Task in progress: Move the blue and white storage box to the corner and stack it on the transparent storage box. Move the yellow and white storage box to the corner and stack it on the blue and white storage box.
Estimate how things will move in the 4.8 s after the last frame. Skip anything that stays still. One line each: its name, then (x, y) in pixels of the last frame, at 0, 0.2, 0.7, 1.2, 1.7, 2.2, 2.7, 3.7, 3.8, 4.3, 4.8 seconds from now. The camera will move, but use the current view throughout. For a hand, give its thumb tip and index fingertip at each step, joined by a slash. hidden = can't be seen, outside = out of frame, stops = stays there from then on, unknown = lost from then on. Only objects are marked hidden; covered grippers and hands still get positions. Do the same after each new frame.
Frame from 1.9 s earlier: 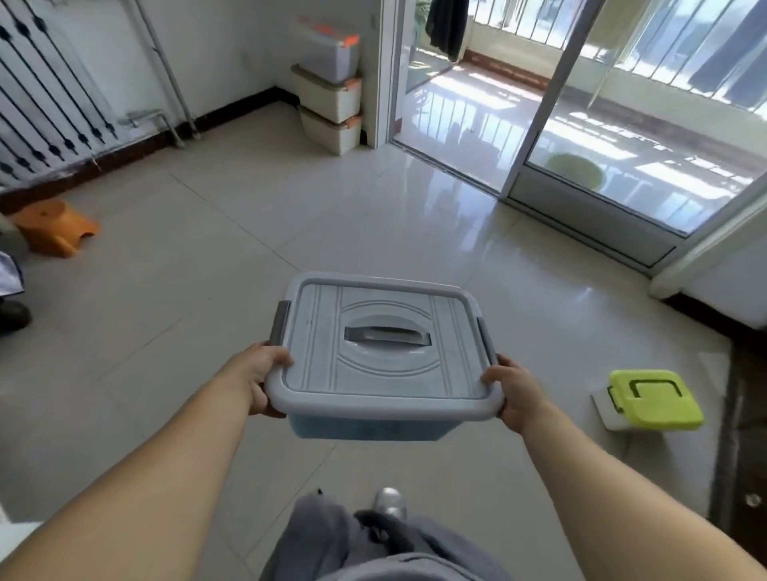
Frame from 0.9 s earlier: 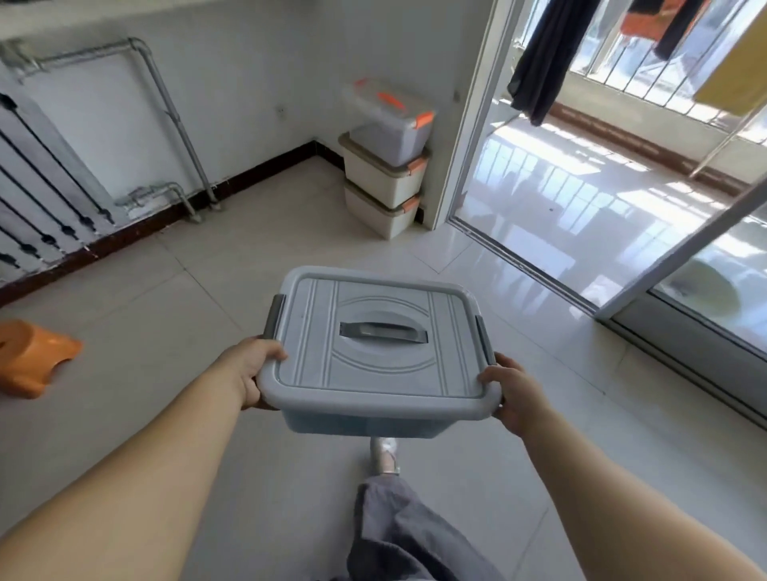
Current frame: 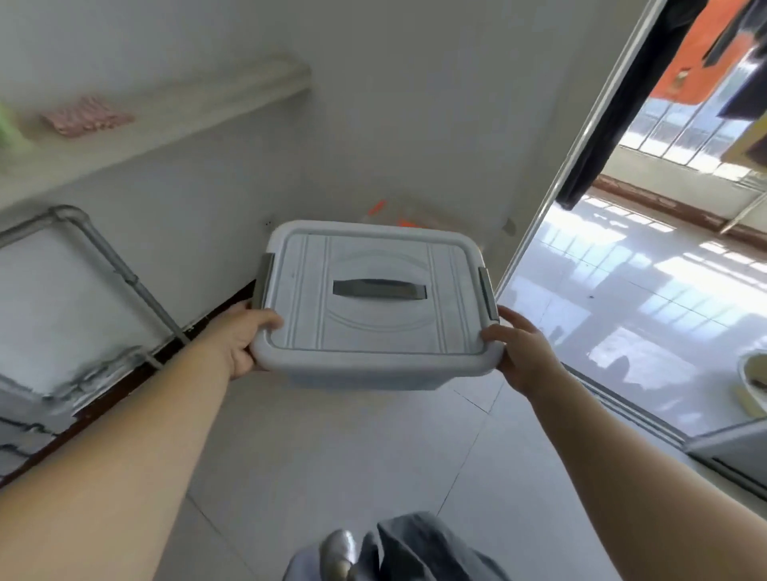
blue storage box with white lid: (378, 303) (395, 247) (431, 185) (441, 209) (441, 213) (434, 204) stops
left hand: (280, 324)/(281, 305) (305, 242)/(305, 239) (353, 154)/(354, 149) (365, 162)/(370, 161) (364, 167)/(369, 166) (367, 156)/(368, 149) (461, 164)/(471, 160) outside outside outside outside
right hand: (482, 337)/(486, 307) (478, 272)/(486, 251) (482, 192)/(497, 180) (472, 212)/(491, 211) (474, 217)/(492, 215) (474, 204)/(496, 217) (513, 253)/(523, 279) outside outside unknown

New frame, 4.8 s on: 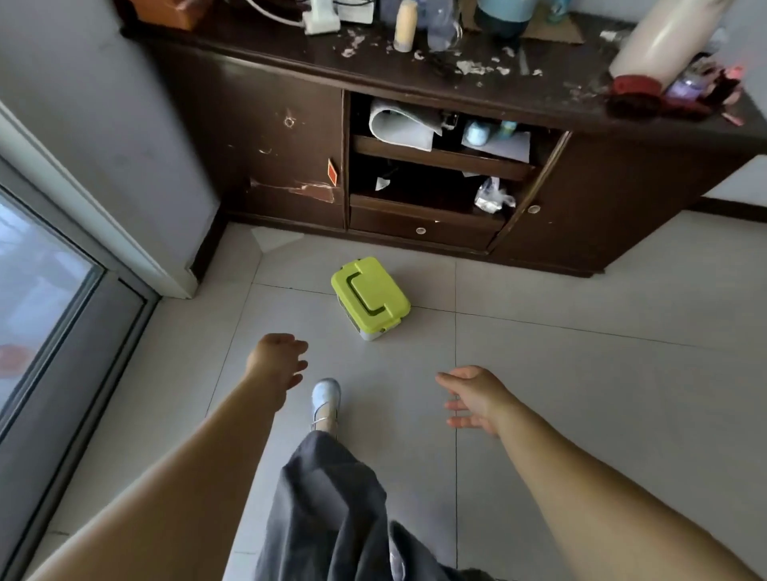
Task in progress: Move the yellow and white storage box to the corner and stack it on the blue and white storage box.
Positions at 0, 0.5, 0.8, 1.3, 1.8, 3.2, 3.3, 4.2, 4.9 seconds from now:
white storage box with yellow lid: (370, 298) (370, 298) (370, 298) (371, 298) (372, 318) (128, 486) outside hidden hidden
left hand: (294, 350)/(299, 339) (329, 261)/(329, 259) (344, 268)/(333, 266) (358, 268)/(343, 265) (343, 290)/(330, 302) outside outside unknown
right hand: (434, 372)/(444, 371) (396, 298)/(402, 309) (387, 299)/(398, 315) (388, 297)/(390, 317) (400, 290)/(407, 308) (81, 376)/(94, 374) (19, 487)/(41, 473) unknown

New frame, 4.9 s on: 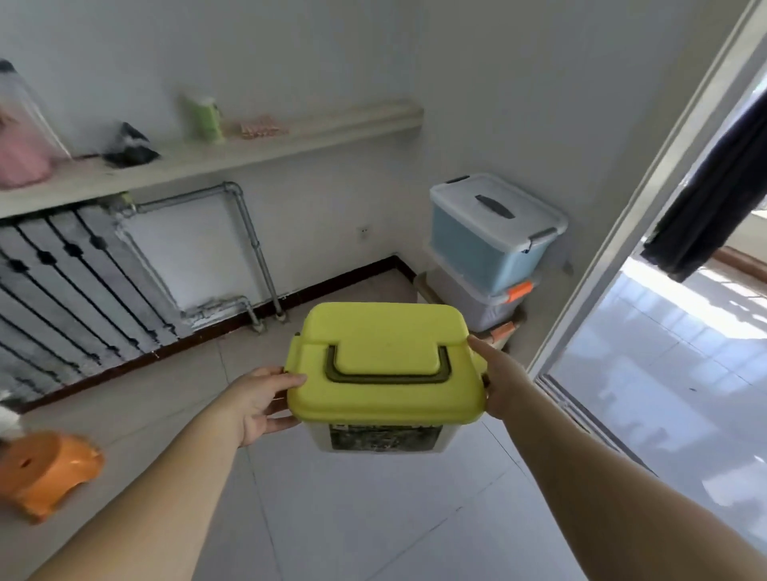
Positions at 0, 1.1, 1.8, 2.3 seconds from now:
white storage box with yellow lid: (386, 373) (462, 129) (489, 151) (490, 153)
left hand: (307, 378)/(300, 368) (418, 117)/(412, 118) (457, 131)/(459, 128) (456, 132)/(459, 127)
right hand: (458, 332)/(462, 346) (515, 128)/(522, 129) (536, 159)/(540, 163) (538, 159)/(546, 170)

